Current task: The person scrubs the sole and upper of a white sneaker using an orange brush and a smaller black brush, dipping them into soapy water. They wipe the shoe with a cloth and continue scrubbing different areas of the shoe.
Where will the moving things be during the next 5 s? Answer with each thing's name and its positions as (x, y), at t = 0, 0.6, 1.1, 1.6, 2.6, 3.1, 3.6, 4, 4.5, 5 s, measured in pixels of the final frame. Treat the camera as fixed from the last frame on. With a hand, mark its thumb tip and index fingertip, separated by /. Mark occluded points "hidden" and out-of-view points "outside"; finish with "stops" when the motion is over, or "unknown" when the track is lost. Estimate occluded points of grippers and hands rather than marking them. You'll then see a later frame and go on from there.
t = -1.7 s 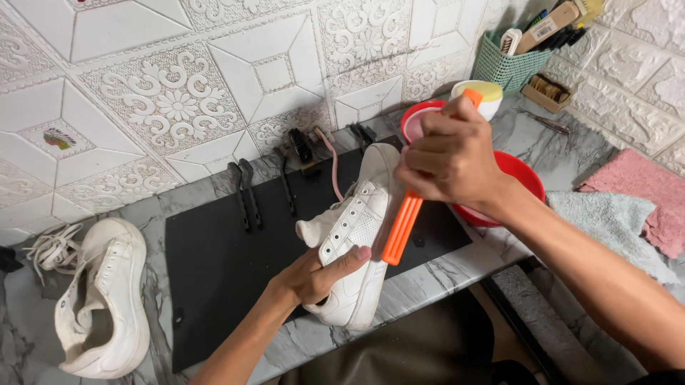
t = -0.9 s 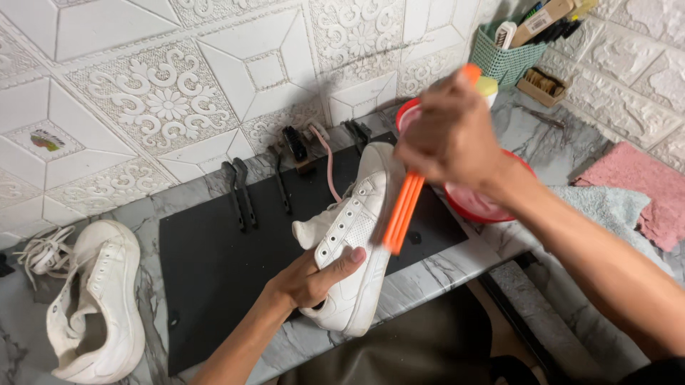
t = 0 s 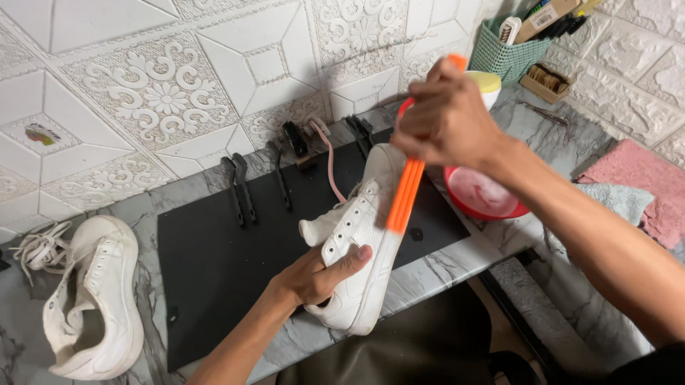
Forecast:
white sneaker without laces: (356, 242) (348, 221) (345, 219) (334, 204) (334, 204) (262, 171) (212, 180) (211, 189) (201, 184) (184, 183)
orange brush: (417, 155) (420, 149) (413, 179) (383, 235) (417, 154) (380, 108) (341, 152) (334, 150) stops
left hand: (368, 253)/(356, 224) (353, 234)/(377, 210) (344, 232)/(323, 258) (334, 226)/(337, 213) (325, 225)/(321, 231) (250, 181)/(258, 171) (185, 191)/(191, 166) (184, 195)/(190, 168) (172, 200)/(174, 180) (156, 198)/(163, 174)
right hand: (410, 114)/(435, 140) (422, 115)/(442, 146) (417, 131)/(436, 162) (385, 177)/(410, 201) (426, 124)/(438, 159) (393, 124)/(398, 117) (350, 162)/(360, 164) (380, 162)/(392, 162) (380, 151)/(391, 151) (279, 189)/(294, 190)

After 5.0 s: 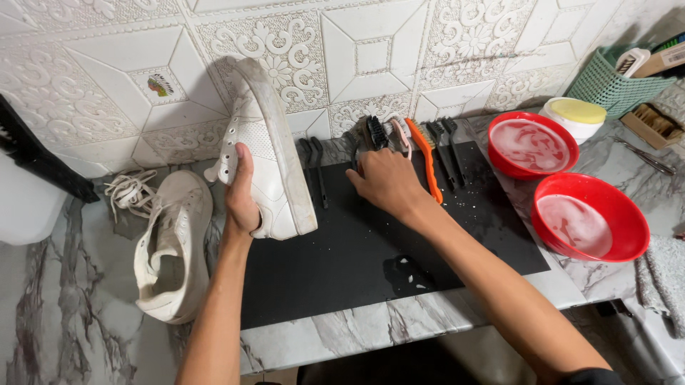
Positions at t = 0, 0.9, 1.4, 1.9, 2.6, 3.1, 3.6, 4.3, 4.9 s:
white sneaker without laces: (268, 155) (303, 167) (335, 181) (380, 189) (440, 210) (441, 226) (448, 232) (446, 237) (446, 230)
small black brush: (354, 155) (367, 139) (561, 124) (617, 178) (564, 198) (545, 191) (543, 210) (556, 186) (525, 224)
left hand: (243, 163)/(250, 142) (287, 160)/(297, 134) (321, 181)/(315, 186) (367, 198)/(381, 171) (443, 220)/(455, 182) (456, 243)/(464, 223) (457, 246)/(450, 225) (457, 250)/(435, 252) (453, 250)/(414, 264)
right hand: (352, 179)/(365, 183) (377, 160)/(385, 161) (580, 131)/(574, 129) (631, 184)/(645, 175) (571, 219)/(560, 199) (531, 224)/(526, 193) (532, 235)/(523, 214) (528, 228)/(532, 213) (522, 247)/(504, 222)

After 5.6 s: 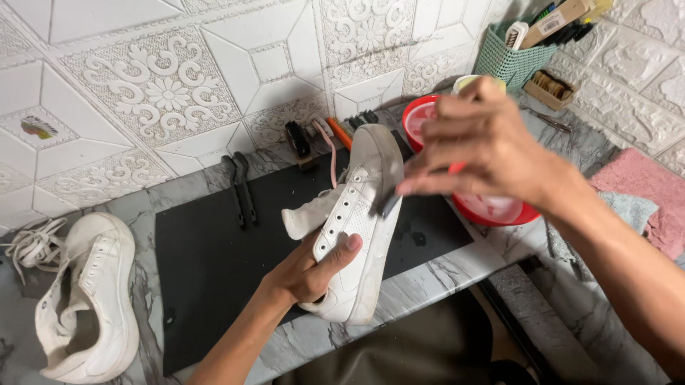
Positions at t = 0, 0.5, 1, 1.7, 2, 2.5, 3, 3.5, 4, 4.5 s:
white sneaker without laces: (353, 227) (353, 223) (354, 224) (336, 204) (331, 200) (330, 200) (340, 205) (358, 220) (356, 214) (346, 203)
small black brush: (415, 171) (424, 159) (435, 132) (482, 102) (478, 118) (515, 176) (527, 170) (441, 174) (417, 223) (433, 288)
left hand: (361, 240)/(333, 259) (359, 237)/(365, 234) (355, 239)/(368, 200) (336, 223)/(350, 181) (327, 215)/(334, 168) (319, 208)/(329, 172) (331, 217)/(337, 179) (363, 230)/(358, 251) (358, 228)/(367, 219) (337, 221)/(348, 226)
right hand: (410, 211)/(416, 192) (411, 204)/(420, 185) (417, 180)/(424, 163) (490, 111)/(485, 101) (482, 127)/(475, 119) (529, 187)/(521, 172) (557, 177)/(536, 162) (419, 219)/(422, 197) (404, 256)/(400, 234) (394, 299)/(372, 255)

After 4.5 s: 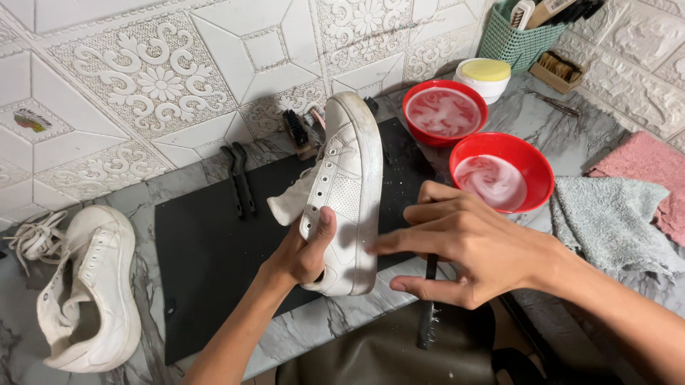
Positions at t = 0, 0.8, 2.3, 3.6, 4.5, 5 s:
white sneaker without laces: (342, 197) (349, 203) (344, 199) (346, 204) (350, 215) (350, 209)
small black brush: (430, 283) (402, 226) (432, 159) (426, 162) (401, 209) (424, 166)
left hand: (333, 215)/(346, 220) (356, 228)/(354, 228) (348, 223)/(365, 184) (355, 229)/(370, 198) (361, 231)/(386, 198) (350, 224)/(361, 172)
right hand: (391, 294)/(368, 250) (389, 257)/(399, 235) (396, 219)/(421, 198) (400, 204)/(426, 177) (388, 243)/(414, 209) (397, 226)/(422, 198)

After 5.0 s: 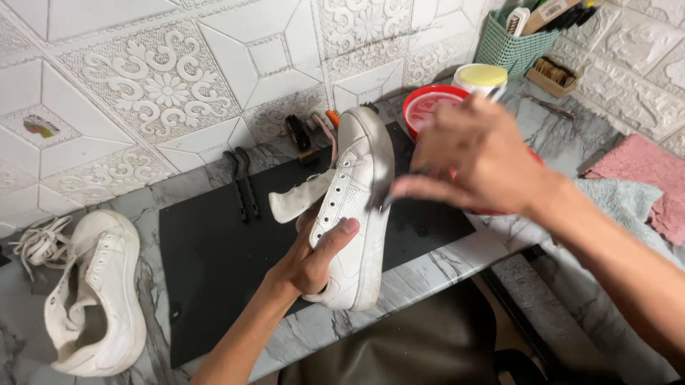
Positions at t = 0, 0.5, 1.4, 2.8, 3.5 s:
white sneaker without laces: (351, 211) (346, 207) (338, 199) (326, 193) (337, 203)
small black brush: (423, 168) (426, 159) (403, 234) (430, 218) (436, 227)
light grey cloth: (621, 212) (621, 212) (621, 212) (621, 212) (612, 236)
left hand: (351, 225)/(361, 175) (348, 227)/(363, 184) (343, 237)/(352, 211) (323, 209)/(326, 179) (332, 214)/(344, 173)
right hand: (396, 227)/(420, 200) (389, 214)/(422, 190) (379, 253)/(408, 230) (434, 233)/(435, 217) (626, 242)/(616, 252)

